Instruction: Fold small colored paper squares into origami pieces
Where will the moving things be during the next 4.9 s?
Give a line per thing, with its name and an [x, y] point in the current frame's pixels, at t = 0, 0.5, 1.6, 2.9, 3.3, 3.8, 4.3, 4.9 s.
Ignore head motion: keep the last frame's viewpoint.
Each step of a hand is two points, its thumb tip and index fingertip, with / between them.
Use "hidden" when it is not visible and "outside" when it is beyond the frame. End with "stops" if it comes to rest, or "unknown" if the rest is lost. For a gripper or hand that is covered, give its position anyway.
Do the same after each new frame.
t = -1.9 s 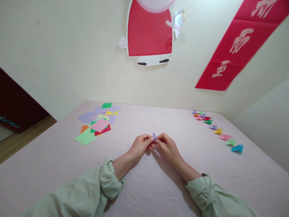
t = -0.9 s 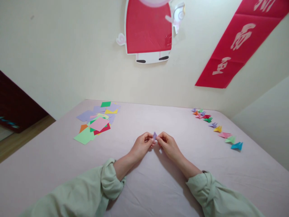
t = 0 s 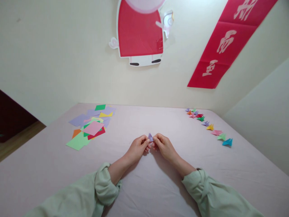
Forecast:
left hand: [151, 139]/[150, 145] [149, 139]/[151, 138] [148, 139]/[149, 139] [149, 141]/[149, 140] stops
right hand: [153, 137]/[154, 144] [156, 139]/[154, 136] [152, 141]/[151, 141] [151, 141]/[151, 140] [153, 140]/[153, 141] stops

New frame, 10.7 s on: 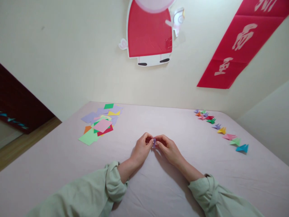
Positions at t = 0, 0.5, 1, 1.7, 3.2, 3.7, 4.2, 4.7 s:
right hand: [157, 142]/[154, 140] [159, 143]/[153, 140] [158, 143]/[156, 141] [158, 141]/[157, 139] [158, 140]/[160, 143] stops

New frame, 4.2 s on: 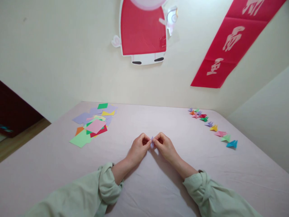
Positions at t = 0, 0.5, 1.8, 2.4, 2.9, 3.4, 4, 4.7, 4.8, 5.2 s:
left hand: [151, 141]/[149, 143] [152, 141]/[151, 139] [152, 140]/[151, 142] [149, 139]/[151, 136] [150, 140]/[154, 140] [150, 138]/[151, 140] [148, 143]/[150, 142] [149, 144]/[151, 141] stops
right hand: [153, 139]/[156, 142] [153, 140]/[156, 142] [152, 140]/[155, 146] [155, 136]/[156, 146] [156, 136]/[156, 145] [155, 140]/[155, 140] [156, 144]/[152, 135] [158, 144]/[155, 142] stops

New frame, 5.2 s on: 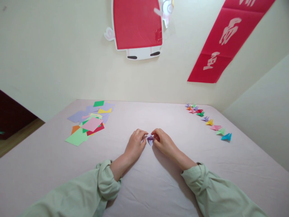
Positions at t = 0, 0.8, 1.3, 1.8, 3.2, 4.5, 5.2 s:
left hand: [144, 139]/[149, 135] [148, 139]/[148, 141] [149, 139]/[148, 141] [147, 137]/[148, 140] [147, 139]/[148, 141] [147, 140]/[146, 142] [147, 140]/[148, 139]
right hand: [156, 140]/[152, 137] [153, 139]/[153, 140] [152, 139]/[151, 140] [151, 139]/[151, 140] [152, 140]/[151, 142] [153, 141]/[151, 143] [152, 141]/[151, 139]

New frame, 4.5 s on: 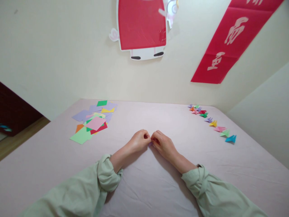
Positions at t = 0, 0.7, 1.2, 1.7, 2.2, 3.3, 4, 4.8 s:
right hand: [154, 141]/[153, 142] [154, 140]/[153, 139] [154, 139]/[154, 140] [154, 138]/[153, 140] [157, 137]/[154, 137] [154, 138]/[153, 139] [157, 137]/[154, 135] [154, 138]/[152, 139]

